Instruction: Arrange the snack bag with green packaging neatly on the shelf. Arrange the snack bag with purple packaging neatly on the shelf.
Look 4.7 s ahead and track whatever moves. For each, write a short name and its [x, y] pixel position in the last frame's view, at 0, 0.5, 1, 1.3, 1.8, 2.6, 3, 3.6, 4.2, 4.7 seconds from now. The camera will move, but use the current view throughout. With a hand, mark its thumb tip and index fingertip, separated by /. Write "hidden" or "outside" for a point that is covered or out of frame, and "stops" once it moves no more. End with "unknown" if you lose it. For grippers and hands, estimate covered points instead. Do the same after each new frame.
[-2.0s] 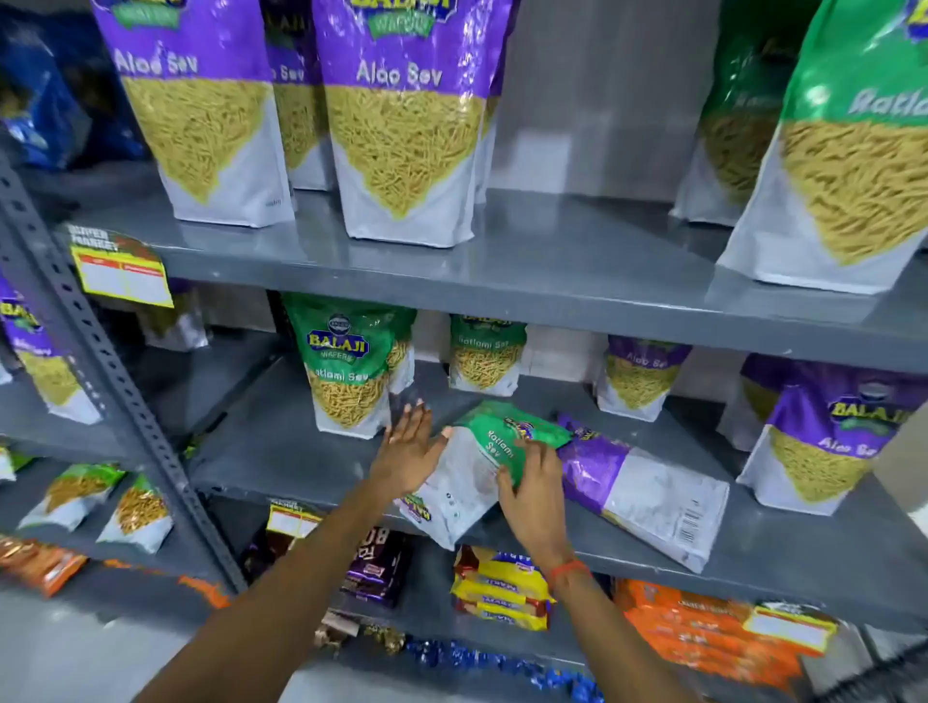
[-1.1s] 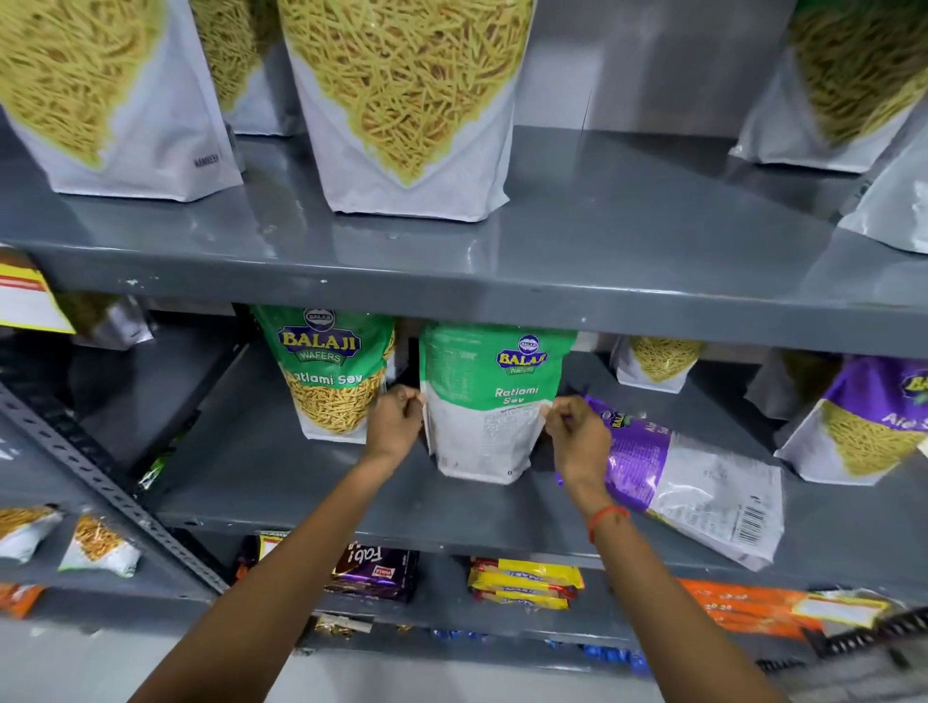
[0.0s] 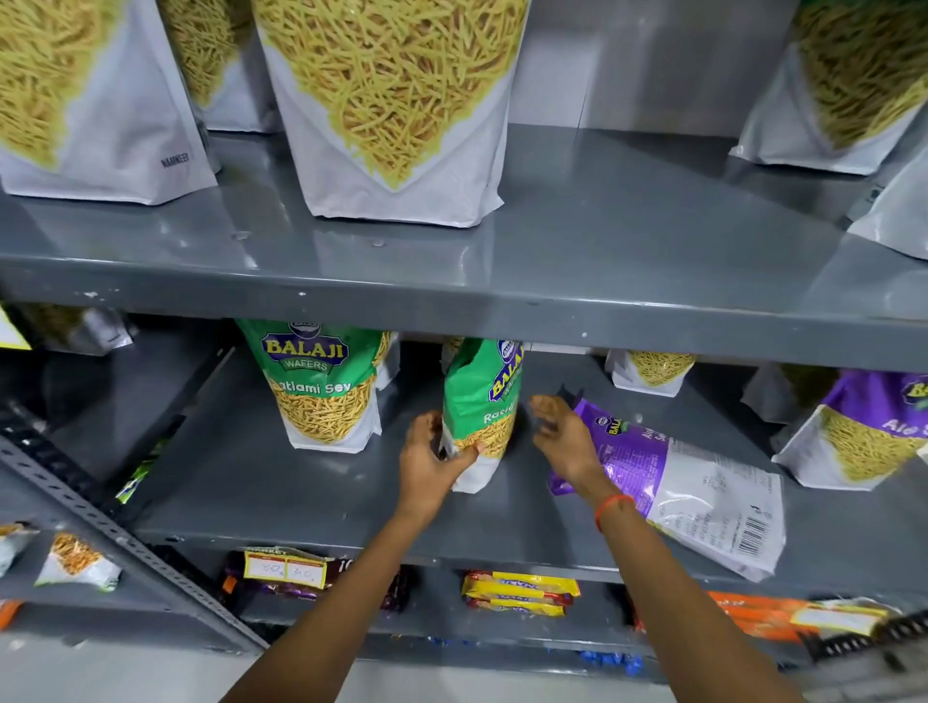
green Balaji Ratlami Sev bag: [481, 407] [487, 400] [493, 392] stops
purple Balaji Aloo Sev bag: [679, 486] [679, 486] [673, 482] [656, 484] [658, 470] [709, 419] [717, 422] [704, 421] [738, 406] [738, 406]
left hand: [479, 448]/[448, 420] [447, 427]/[440, 428] [580, 478]/[525, 430] [669, 512]/[588, 498] [639, 524]/[661, 524] [749, 501]/[702, 474] [770, 478]/[692, 443] [692, 449]/[678, 425] [758, 452]/[702, 402] [841, 485]/[796, 439]
right hand: [538, 443]/[531, 407] [501, 460]/[525, 413] [599, 432]/[616, 414] [695, 440]/[696, 463] [716, 443]/[701, 444] [767, 467]/[760, 456] [760, 503]/[764, 500] [710, 476]/[736, 436] [791, 459]/[825, 421] [902, 473]/[897, 449]

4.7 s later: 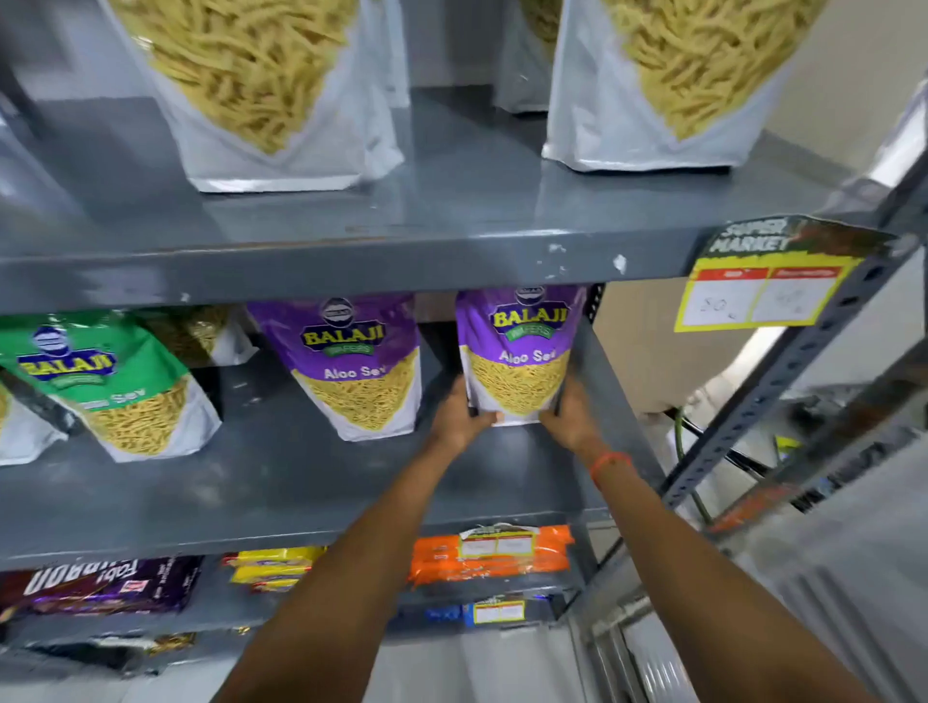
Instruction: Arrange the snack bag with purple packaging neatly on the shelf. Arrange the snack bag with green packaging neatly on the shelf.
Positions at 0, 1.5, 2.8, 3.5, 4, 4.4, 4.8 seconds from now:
green Balaji Ratlami Sev bag: [102, 384] [102, 384] [102, 384] [102, 384] [144, 367] [118, 425] [95, 438]
purple Balaji Aloo Sev bag: [351, 362] [351, 362] [349, 404] [370, 435] stops
purple Balaji Aloo Sev bag: [519, 352] [503, 474] stops
left hand: [499, 419]/[474, 381] [419, 459]/[348, 413] [335, 513]/[311, 475] [101, 456]/[38, 426] [107, 455]/[111, 441] [66, 520]/[79, 496] [48, 546]/[62, 519]
right hand: [533, 399]/[557, 377] [451, 479]/[450, 452] [386, 493]/[398, 462] [161, 451]/[154, 423] [177, 436]/[193, 411] [169, 492]/[181, 465] [155, 521]/[167, 484]

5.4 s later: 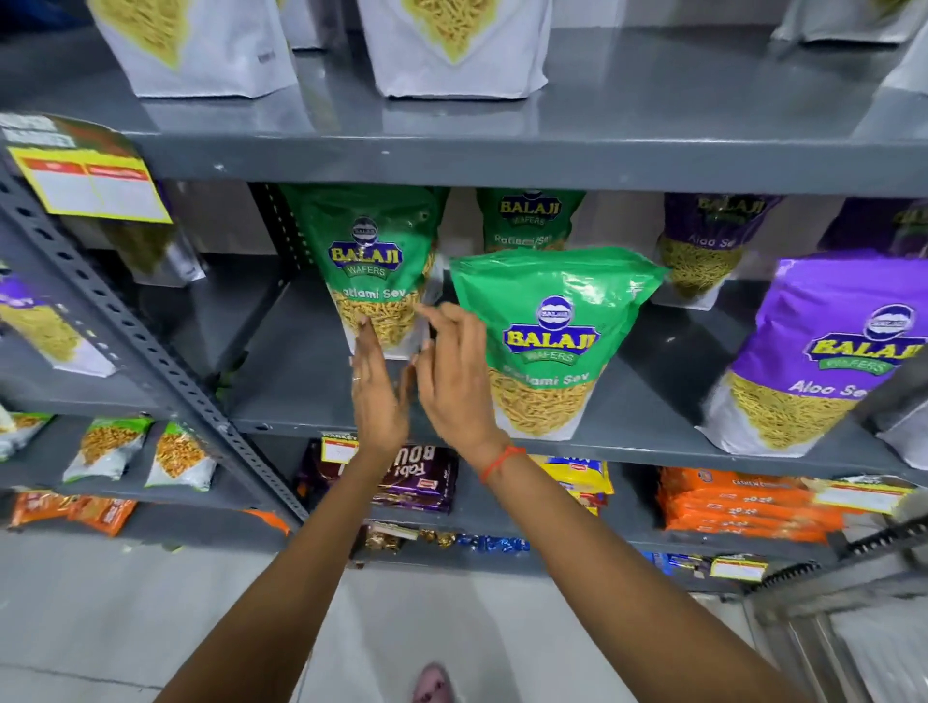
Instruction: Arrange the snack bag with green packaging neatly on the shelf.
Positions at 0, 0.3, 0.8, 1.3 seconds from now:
green Balaji Ratlami Sev bag: [371, 270] [371, 270] [344, 293] [328, 324]
left hand: [411, 356]/[366, 319] [370, 346]/[336, 321] [349, 375]/[339, 363] [333, 403]/[315, 387]
right hand: [431, 345]/[426, 308] [415, 342]/[444, 312] [400, 383]/[396, 351] [389, 415]/[392, 372]

